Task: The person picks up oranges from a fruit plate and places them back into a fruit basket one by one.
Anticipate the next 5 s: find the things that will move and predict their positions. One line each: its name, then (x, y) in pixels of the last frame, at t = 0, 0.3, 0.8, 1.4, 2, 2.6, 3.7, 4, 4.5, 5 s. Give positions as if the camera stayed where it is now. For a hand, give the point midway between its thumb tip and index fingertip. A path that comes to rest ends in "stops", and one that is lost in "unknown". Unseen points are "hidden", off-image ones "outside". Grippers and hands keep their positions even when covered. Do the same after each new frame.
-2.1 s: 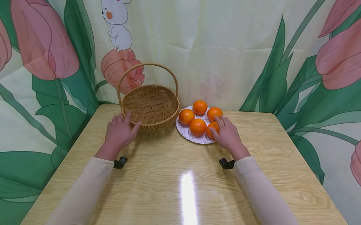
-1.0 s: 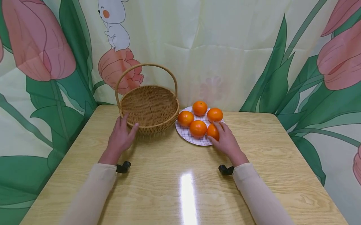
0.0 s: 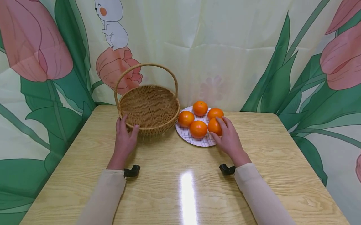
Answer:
orange: (215, 126) (212, 123) (207, 118) (197, 114) (189, 111) (179, 108) (164, 111) (162, 112) (158, 113) (157, 117)
right hand: (216, 125) (213, 121) (207, 117) (198, 113) (190, 110) (179, 109) (165, 111) (163, 112) (160, 113) (159, 115)

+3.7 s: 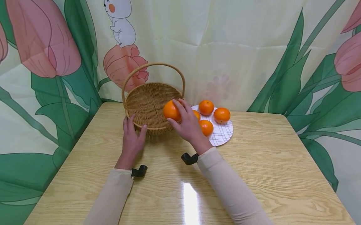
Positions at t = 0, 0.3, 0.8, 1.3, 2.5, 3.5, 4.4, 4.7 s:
orange: (172, 111) (171, 111) (167, 113) (165, 116) (151, 115) stops
right hand: (172, 109) (170, 111) (166, 112) (165, 113) (190, 115) (201, 123) (202, 127) (202, 128)

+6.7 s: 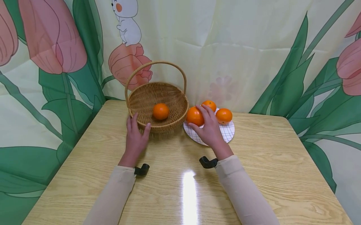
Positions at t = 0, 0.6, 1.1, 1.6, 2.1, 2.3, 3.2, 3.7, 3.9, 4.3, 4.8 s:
orange: (196, 116) (191, 113) (186, 111) (182, 110) (180, 109) (179, 110) (161, 117) stops
right hand: (194, 115) (190, 112) (184, 110) (180, 108) (178, 108) (177, 108) (183, 111) (191, 113) (193, 114) stops

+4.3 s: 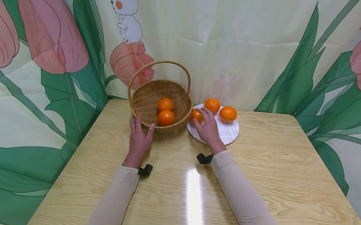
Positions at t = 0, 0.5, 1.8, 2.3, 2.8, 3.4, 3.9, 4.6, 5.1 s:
orange: (197, 116) (196, 116) (197, 117) (199, 119) (201, 119) (205, 114) (204, 109) (195, 105) (189, 105)
right hand: (197, 114) (197, 113) (197, 116) (199, 118) (202, 116) (205, 112) (204, 107) (196, 103) (189, 104)

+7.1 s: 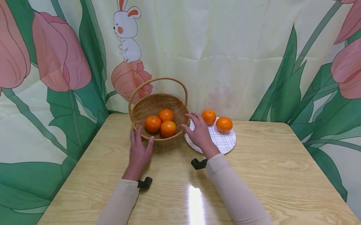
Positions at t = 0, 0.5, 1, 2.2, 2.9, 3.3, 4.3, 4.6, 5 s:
orange: (225, 124) (225, 124) (225, 124) (224, 124) (223, 125) (223, 124) (217, 126) (215, 125) (211, 123)
right hand: (185, 120) (201, 121) (208, 121) (220, 121) (222, 123) (223, 124) (217, 124) (216, 124) (212, 123)

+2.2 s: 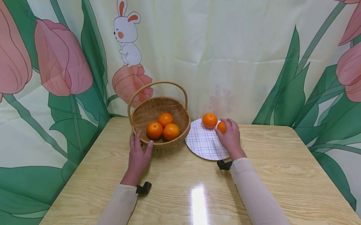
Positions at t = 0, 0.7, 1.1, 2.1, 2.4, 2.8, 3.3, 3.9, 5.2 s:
orange: (225, 128) (224, 128) (224, 128) (218, 129) (216, 128) (211, 126) (205, 125) (196, 123) (173, 126)
right hand: (220, 125) (223, 126) (224, 127) (218, 128) (216, 128) (212, 127) (205, 125) (196, 123) (173, 126)

